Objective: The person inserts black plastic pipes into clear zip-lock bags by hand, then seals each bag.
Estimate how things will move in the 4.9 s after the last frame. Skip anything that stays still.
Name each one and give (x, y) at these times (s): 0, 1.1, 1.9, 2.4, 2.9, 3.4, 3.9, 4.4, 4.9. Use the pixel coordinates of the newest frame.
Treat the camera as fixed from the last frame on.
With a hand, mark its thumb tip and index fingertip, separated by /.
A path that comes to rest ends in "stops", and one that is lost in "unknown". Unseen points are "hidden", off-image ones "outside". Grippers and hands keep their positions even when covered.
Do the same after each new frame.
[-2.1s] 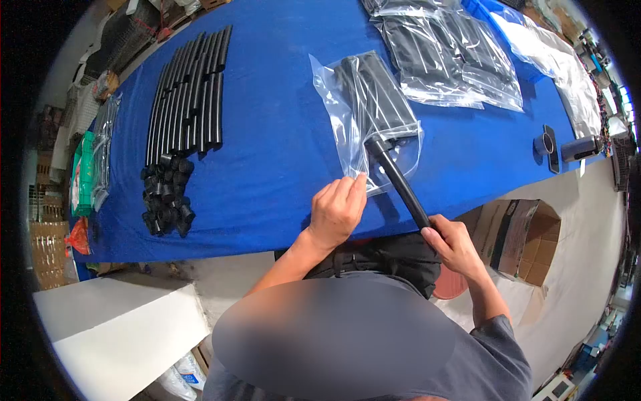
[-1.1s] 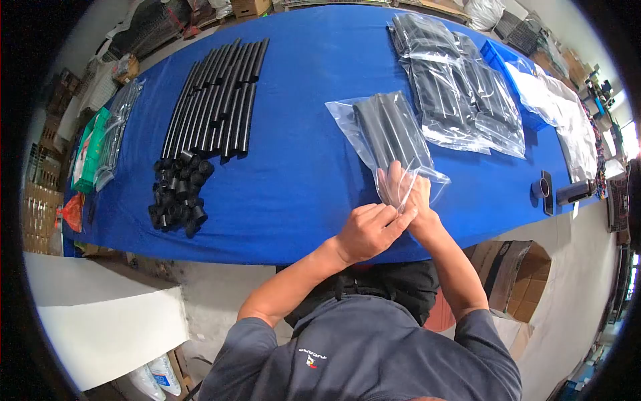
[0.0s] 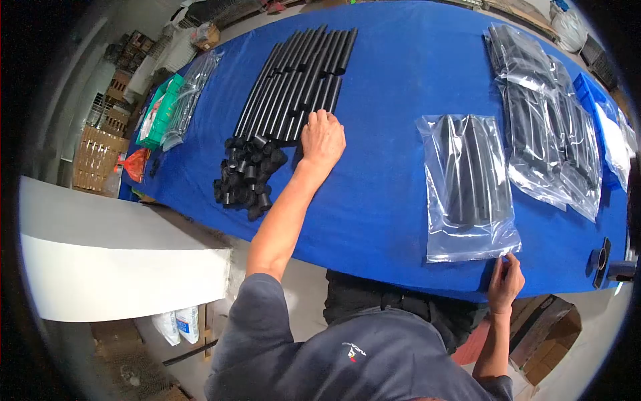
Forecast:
black plastic pipe: (330, 108) (384, 215) (425, 285) (421, 303) (421, 297) (449, 281) (392, 259) (348, 222) (353, 214)
black end cap: hidden (261, 199) (342, 229) (389, 235) (389, 235) (400, 248) hidden hidden hidden
left hand: (340, 127)/(330, 120) (275, 206)/(266, 194) (343, 235)/(344, 213) (412, 294)/(399, 246) (393, 286)/(392, 259) (406, 257)/(409, 229) (407, 259)/(404, 237) (404, 262)/(402, 236) (404, 264)/(408, 236)
right hand: (501, 258)/(506, 253) (382, 258)/(396, 225) (433, 322)/(441, 307) (428, 316)/(431, 303) (443, 325)/(448, 305) (472, 314)/(483, 293) (392, 277)/(413, 244) (348, 292)/(364, 273) (346, 286)/(362, 269)

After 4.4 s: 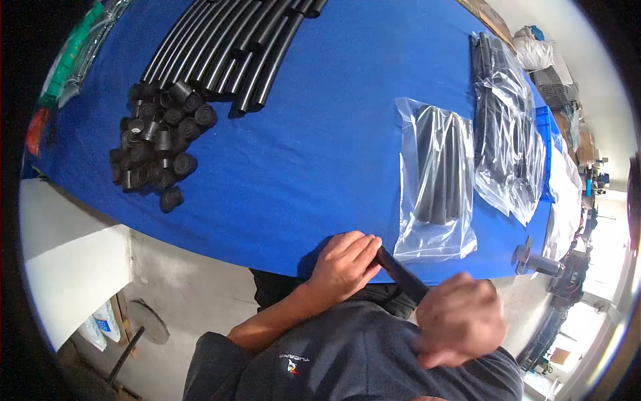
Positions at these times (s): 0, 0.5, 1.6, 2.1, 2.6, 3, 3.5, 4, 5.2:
clear zip-lock bag of black pipes: (437, 180) (437, 180) (437, 185) (442, 190) (440, 176) (438, 186) (431, 176) (402, 222) (393, 243)
black plastic pipe: (409, 281) (402, 266) (432, 298) (437, 252) (449, 185) hidden hidden hidden hidden
left hand: (375, 266)/(379, 240) (380, 271)/(391, 243) (413, 266)/(425, 253) (426, 275)/(446, 259) (433, 268)/(458, 257) (402, 266)/(424, 262) (410, 251)/(402, 218) (351, 281)/(359, 260) (340, 299)/(339, 290)
right hand: (418, 362)/(428, 336) (414, 356)/(420, 330) (422, 347)/(421, 335) (440, 293)/(433, 279) (431, 232)/(443, 215) (439, 271)/(445, 266) (470, 234)/(480, 220) (419, 290)/(440, 278) (420, 309)/(417, 300)

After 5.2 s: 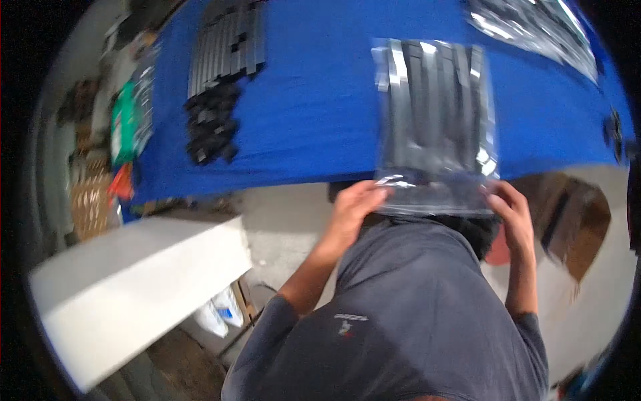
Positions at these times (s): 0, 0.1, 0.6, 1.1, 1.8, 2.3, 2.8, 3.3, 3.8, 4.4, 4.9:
clear zip-lock bag of black pipes: (437, 126) (433, 125) (431, 100) (414, 108) (418, 116) (419, 115) (417, 115) (424, 114) (407, 113) (393, 116) (414, 114)
left hand: (380, 191)/(387, 188) (383, 183)/(394, 185) (392, 157)/(410, 151) (373, 178)/(381, 181) (363, 187)/(375, 193) (366, 195)/(376, 199) (369, 196)/(376, 201) (367, 195)/(372, 202) (324, 192)/(356, 200) (336, 191)/(360, 202) (422, 217)/(423, 191)
right hand: (490, 198)/(486, 188) (487, 189)/(483, 181) (481, 137)/(477, 146) (478, 180)/(474, 179) (481, 187)/(478, 194) stops

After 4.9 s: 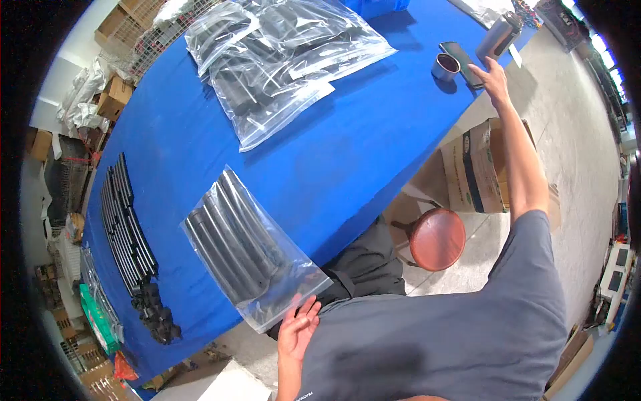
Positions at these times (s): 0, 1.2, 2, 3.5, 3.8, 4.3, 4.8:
left hand: (304, 318)/(299, 295) (287, 304)/(295, 294) (287, 305)/(296, 296) stops
right hand: (469, 63)/(484, 58) (308, 286)/(313, 289) (321, 282)/(327, 286) (319, 282)/(323, 285) (319, 283)/(322, 283) (311, 288)/(316, 290) (301, 295)/(306, 296)

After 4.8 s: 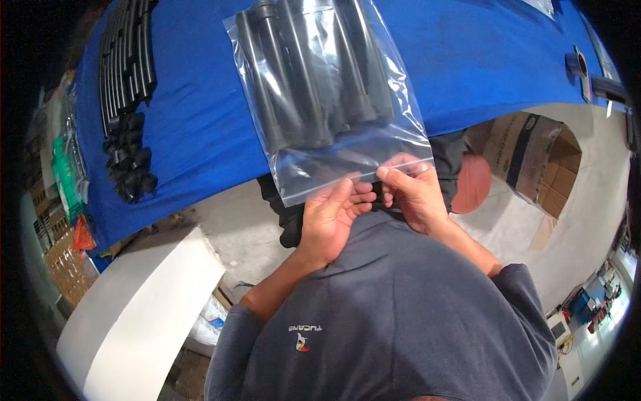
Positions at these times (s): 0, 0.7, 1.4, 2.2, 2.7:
left hand: (341, 182)/(358, 176) (342, 182)/(362, 179) (354, 173)/(371, 178) (342, 179)/(352, 177) (324, 183)/(339, 180)
right hand: (380, 169)/(382, 172) (368, 169)/(369, 174) (376, 169)/(372, 178) (377, 166)/(378, 176) (378, 164)/(379, 174)

